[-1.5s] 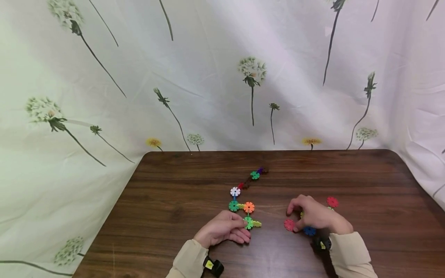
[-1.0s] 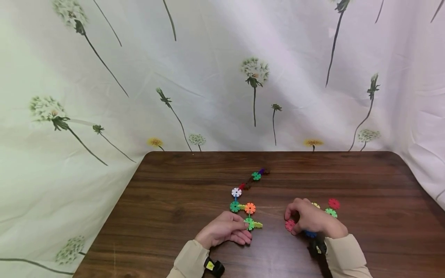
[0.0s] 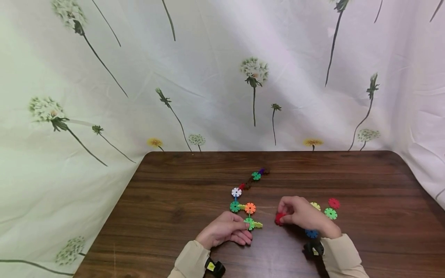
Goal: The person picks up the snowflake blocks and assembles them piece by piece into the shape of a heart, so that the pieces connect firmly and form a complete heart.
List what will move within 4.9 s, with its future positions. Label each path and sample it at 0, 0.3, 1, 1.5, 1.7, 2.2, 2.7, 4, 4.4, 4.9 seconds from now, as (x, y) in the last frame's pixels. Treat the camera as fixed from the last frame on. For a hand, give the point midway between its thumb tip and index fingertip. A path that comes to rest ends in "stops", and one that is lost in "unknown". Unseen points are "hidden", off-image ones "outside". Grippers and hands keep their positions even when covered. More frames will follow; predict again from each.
red snowflake block: (280, 219) (270, 220) (267, 222) stops
yellow snowflake block: hidden hidden hidden (307, 218) (307, 218) (307, 218) (307, 218) (304, 217) (303, 217) (290, 217)
right hand: (270, 217) (263, 218) (258, 222) (256, 222) (256, 222) (254, 223) (253, 219) (296, 218) (295, 218) (281, 215)

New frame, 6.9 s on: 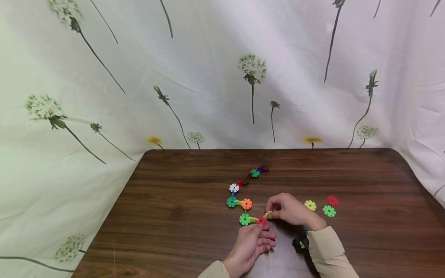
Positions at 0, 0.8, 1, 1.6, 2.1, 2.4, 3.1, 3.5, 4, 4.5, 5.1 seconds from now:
red snowflake block: (261, 220) (262, 222) (261, 222) (262, 222) (260, 221) (259, 221) (253, 217) stops
yellow snowflake block: (268, 215) (268, 216) (267, 217) (267, 216) (267, 215) (265, 216) (260, 213) stops
yellow snowflake block: (310, 205) (310, 205) (310, 205) (310, 205) (310, 205) (309, 204) (306, 205) (281, 206) (269, 207) (266, 208) (265, 210)
left hand: (258, 227) (257, 228) (257, 229) (258, 227) (256, 226) (253, 225) (248, 221) stops
right hand: (259, 215) (259, 218) (259, 218) (258, 217) (293, 199) (299, 204) (295, 205) (273, 203) (261, 206) (259, 207) (257, 207)

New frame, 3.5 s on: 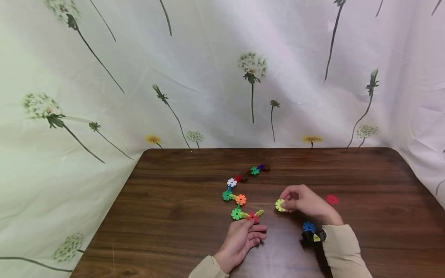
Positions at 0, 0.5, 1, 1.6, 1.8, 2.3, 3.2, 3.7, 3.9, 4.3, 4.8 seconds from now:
yellow snowflake block: (281, 205) (269, 207) (265, 208) stops
right hand: (273, 203) (261, 205) (258, 206) (257, 207) (257, 207) (256, 208) (294, 217) (300, 227) stops

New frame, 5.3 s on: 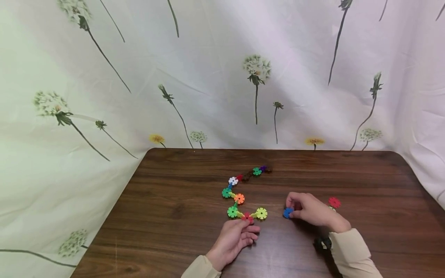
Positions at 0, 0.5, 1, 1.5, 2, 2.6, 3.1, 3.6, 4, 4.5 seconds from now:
blue snowflake block: (289, 212) (272, 210) (271, 211) (270, 211) (267, 210) (268, 210) (265, 209) stops
left hand: (244, 221) (247, 235) (252, 215) (252, 216) (253, 217) (251, 214) (247, 213) stops
right hand: (280, 211) (264, 209) (263, 210) (261, 212) (259, 213) (259, 210) (301, 195) (320, 209) (320, 211) (320, 213)

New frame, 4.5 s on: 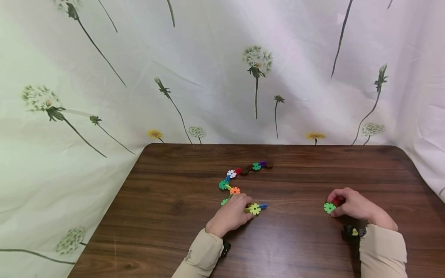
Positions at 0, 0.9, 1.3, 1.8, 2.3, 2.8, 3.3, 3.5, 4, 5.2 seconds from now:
green snowflake block: (330, 207) (325, 202) (303, 195) (281, 198) (273, 202) (270, 204) stops
right hand: (320, 209) (313, 200) (293, 194) (273, 198) (266, 201) (264, 202) (262, 203) (261, 204) (260, 204) (316, 183)

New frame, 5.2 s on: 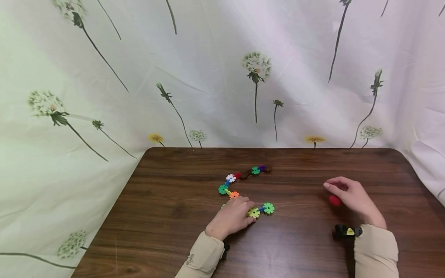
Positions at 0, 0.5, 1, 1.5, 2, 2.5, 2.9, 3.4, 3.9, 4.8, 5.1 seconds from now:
yellow snowflake block: (254, 212) (250, 212) (245, 211) (246, 210) (246, 210) (246, 211) (246, 211) hidden hidden hidden hidden
blue snowflake block: (261, 208) (258, 209) (253, 208) stops
green snowflake block: (268, 208) (265, 209) (260, 209) stops
red snowflake block: (334, 200) (334, 199) (334, 199) (326, 196) (284, 201) (273, 207) (269, 208) stops
left hand: (246, 214) (242, 212) (236, 211) (241, 210) stops
right hand: (315, 185) (325, 199) (325, 200) (316, 196) (277, 203) (266, 208) (263, 209) (262, 209) (261, 210) (258, 212) (260, 206)

